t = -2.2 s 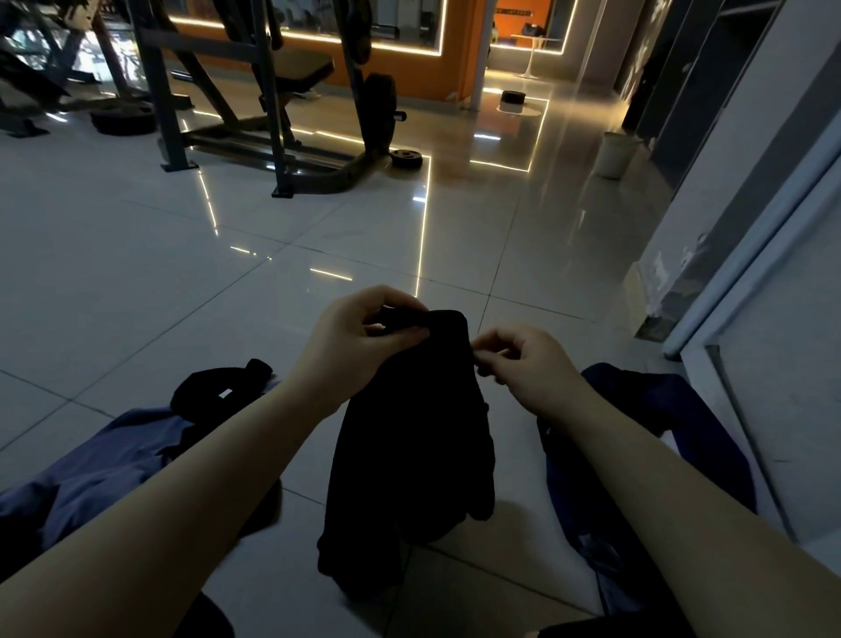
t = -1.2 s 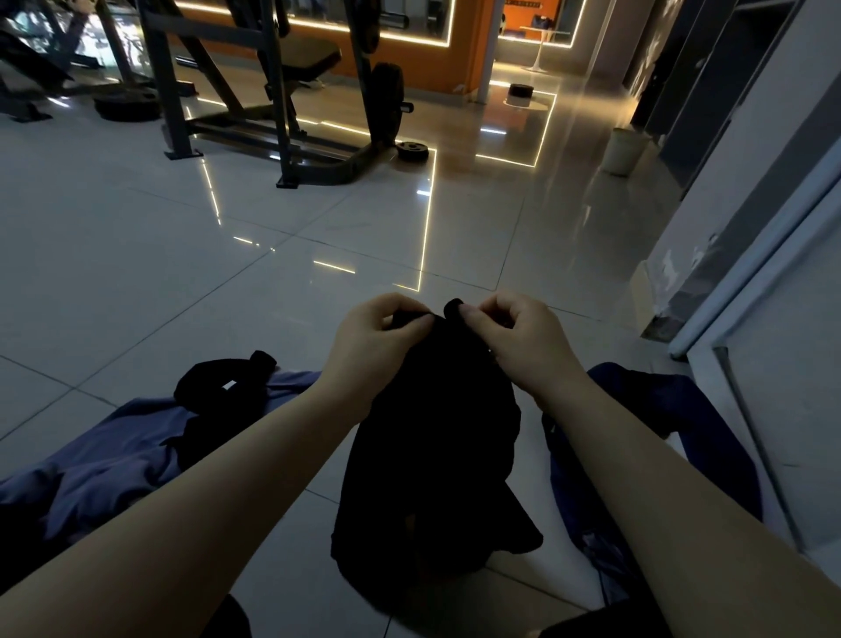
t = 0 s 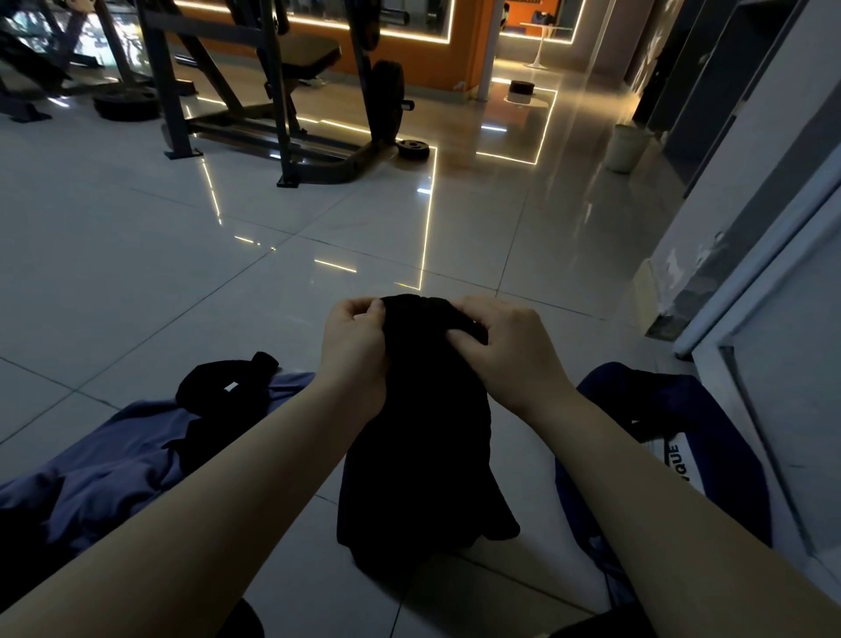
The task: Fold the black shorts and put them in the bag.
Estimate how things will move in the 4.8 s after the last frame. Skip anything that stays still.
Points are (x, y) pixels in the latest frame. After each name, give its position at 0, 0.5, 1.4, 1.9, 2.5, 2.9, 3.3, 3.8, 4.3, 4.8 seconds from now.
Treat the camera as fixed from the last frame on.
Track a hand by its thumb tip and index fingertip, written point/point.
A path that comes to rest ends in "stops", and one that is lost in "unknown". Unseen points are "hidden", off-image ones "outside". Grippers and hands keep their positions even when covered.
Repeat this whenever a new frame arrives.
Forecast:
black shorts: (420, 434) (442, 452) (375, 440) (433, 453) (448, 445) (430, 452) (382, 446) (413, 453) (411, 458) (467, 421)
left hand: (377, 302)/(386, 299) (424, 319)/(422, 279) (395, 332)/(397, 320) (444, 327)/(446, 316) (443, 303)/(435, 306) (419, 314)/(409, 315) (406, 319)/(406, 305) (420, 338)/(428, 286) (417, 316)/(420, 284) (350, 290)/(355, 288)
right hand: (448, 321)/(436, 312) (455, 342)/(448, 333) (460, 322)/(463, 332) (465, 342)/(455, 322) (459, 320)/(457, 314) (421, 329)/(441, 303) (452, 327)/(447, 312) (431, 323)/(426, 326) (445, 329)/(433, 318) (513, 302)/(516, 294)

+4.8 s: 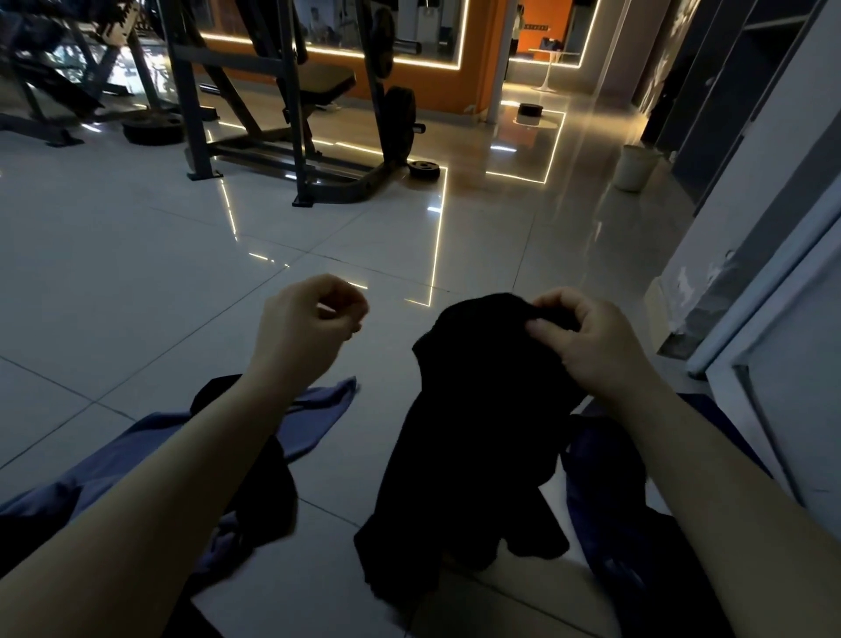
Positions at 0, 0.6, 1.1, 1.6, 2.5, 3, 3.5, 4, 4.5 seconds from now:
black shorts: (476, 434) (430, 452) (420, 446) (420, 446) (405, 441) (421, 444) (439, 449) (420, 447) (438, 468)
left hand: (363, 305)/(368, 304) (434, 321)/(440, 292) (428, 330)/(422, 320) (415, 343)/(409, 334) (376, 322)/(381, 311) (406, 334)/(411, 324) (424, 338)/(424, 329) (440, 339)/(444, 327) (442, 349)/(469, 326)
right hand: (521, 318)/(524, 311) (486, 339)/(485, 319) (493, 343)/(486, 338) (498, 319)/(496, 317) (504, 357)/(492, 336) (487, 337)/(496, 342) (519, 320)/(494, 314) (465, 345)/(457, 317) (463, 348)/(487, 310)

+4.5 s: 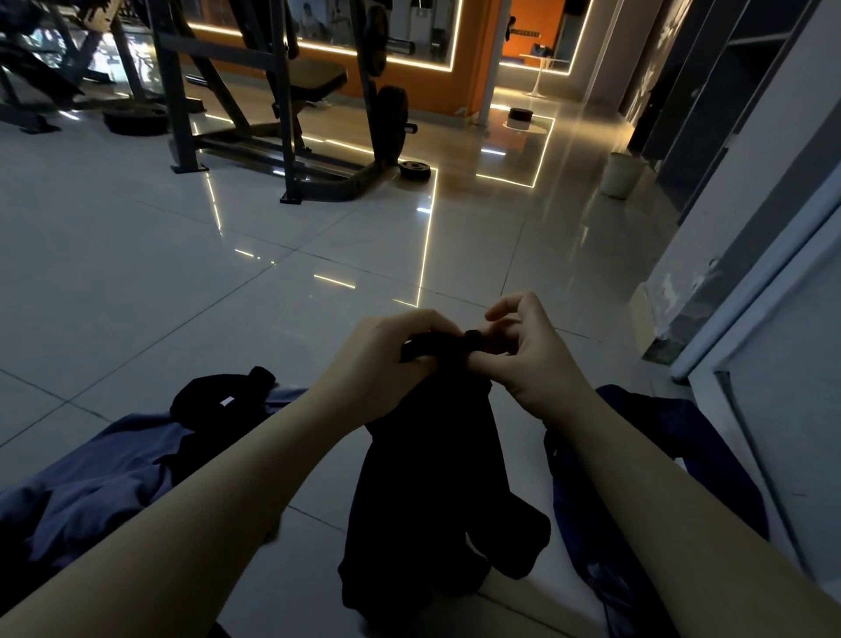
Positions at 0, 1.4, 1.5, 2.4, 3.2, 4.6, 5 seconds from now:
black shorts: (431, 476) (438, 479) (436, 484) (436, 474) (492, 444) (342, 400) (393, 413)
left hand: (437, 354)/(464, 331) (450, 359)/(480, 320) (446, 356)/(478, 332) (443, 350)/(446, 340) (446, 332)/(438, 286) (359, 250)/(347, 232) (276, 289)/(269, 278)
right hand: (458, 353)/(482, 315) (466, 334)/(468, 324) (460, 345)/(481, 323) (469, 352)/(457, 332) (499, 318)/(501, 313) (405, 384)/(390, 391) (522, 294)/(525, 293)

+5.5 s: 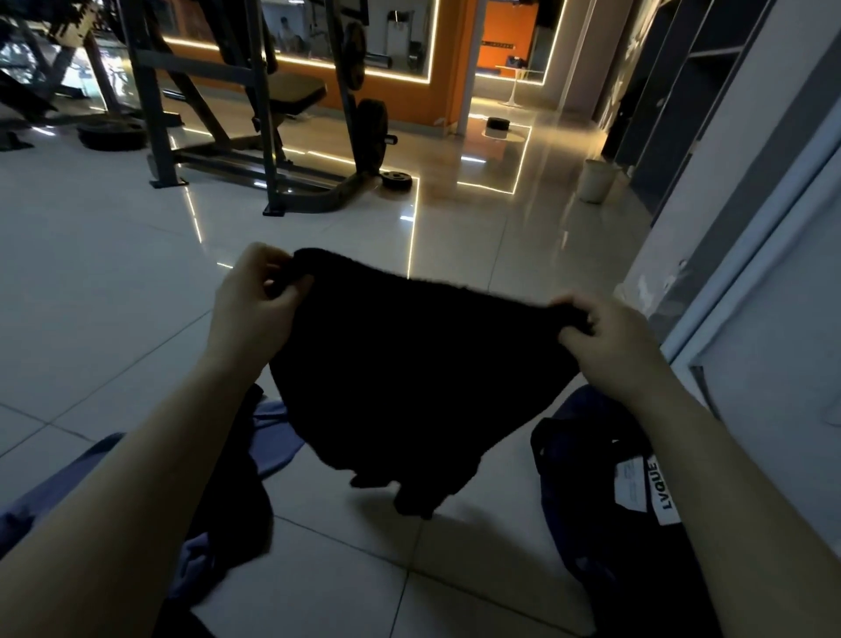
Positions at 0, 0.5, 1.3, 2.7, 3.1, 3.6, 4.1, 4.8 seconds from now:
black shorts: (414, 368) (414, 393) (500, 514) (461, 408) (410, 421) (420, 460) (441, 470) (422, 485)
left hand: (309, 277)/(296, 262) (320, 275)/(308, 263) (480, 353)/(491, 350) (367, 374)/(362, 304) (324, 332)/(314, 309) (309, 332)/(309, 332) (319, 405)/(311, 383) (328, 371)/(333, 349)
right hand: (559, 324)/(532, 306) (572, 332)/(550, 319) (467, 347)/(468, 315) (514, 295)/(519, 287) (519, 378)/(517, 362) (529, 382)/(534, 373) (569, 410)/(585, 390) (503, 370)/(503, 357)

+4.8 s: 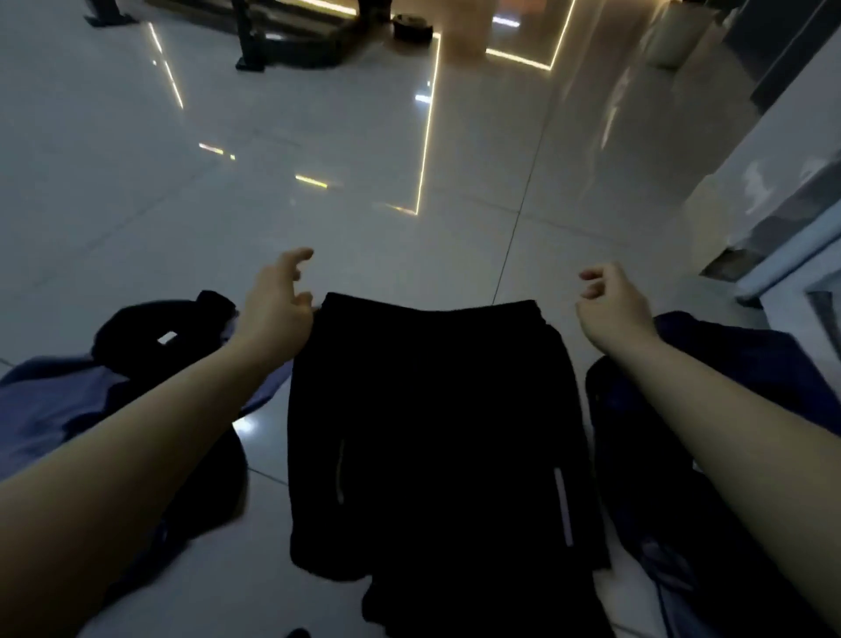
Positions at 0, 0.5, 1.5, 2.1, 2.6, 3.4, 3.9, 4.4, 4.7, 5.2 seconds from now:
black shorts: (447, 460) (452, 481) (424, 462) (434, 462) (452, 452) (461, 458) (459, 467) (442, 474) (437, 477) (433, 484)
left hand: (304, 291)/(312, 256) (371, 546)/(381, 524) (260, 509)/(260, 509) (317, 521)/(337, 463) (330, 476)/(337, 438) (475, 516)/(506, 473) (357, 549)/(366, 541) (376, 613)/(400, 539) (374, 630)/(384, 623) (346, 542)/(338, 489)
right hand: (577, 296)/(577, 276) (519, 495)/(520, 469) (566, 510)/(562, 488) (417, 558)/(389, 528) (534, 560)/(511, 527) (519, 533)/(514, 490) (538, 514)/(531, 510) (494, 530)/(492, 509) (504, 518)/(493, 503) (464, 556)/(486, 538)

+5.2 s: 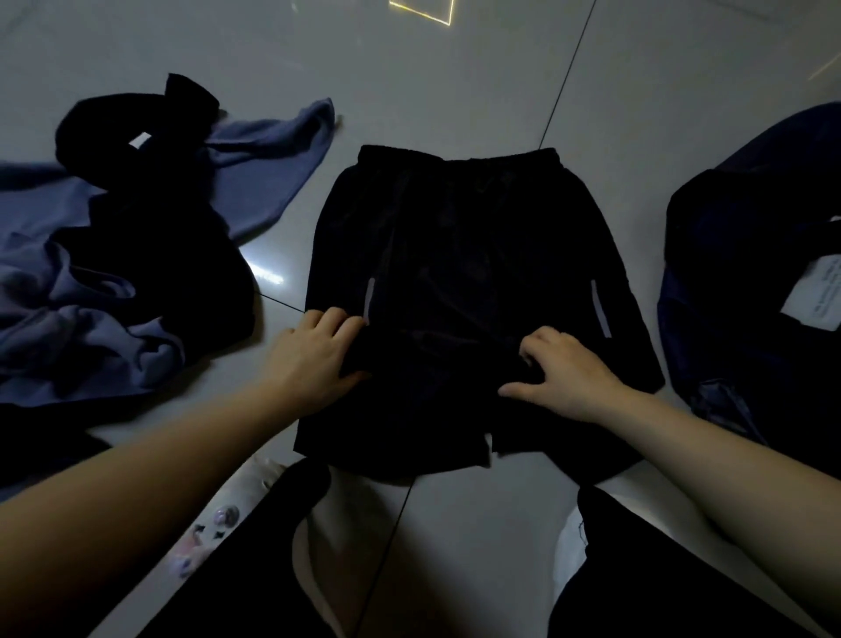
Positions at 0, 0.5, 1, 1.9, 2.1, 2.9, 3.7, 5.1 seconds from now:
black shorts: (470, 309) (447, 310) (454, 294) (465, 275) (464, 276) (474, 282) (476, 272) (463, 293)
left hand: (371, 368)/(359, 317) (201, 371)/(236, 351) (394, 420)/(423, 382) (414, 348)/(413, 330) (421, 356)/(411, 340) (416, 362)/(406, 352) (373, 331)/(397, 312) (435, 455)/(437, 455)
right hand: (497, 387)/(523, 371) (471, 376)/(472, 339) (540, 377)/(545, 310) (551, 345)/(556, 341) (545, 344)/(546, 334) (541, 327)/(537, 301) (552, 309)/(541, 293) (660, 326)/(653, 329)

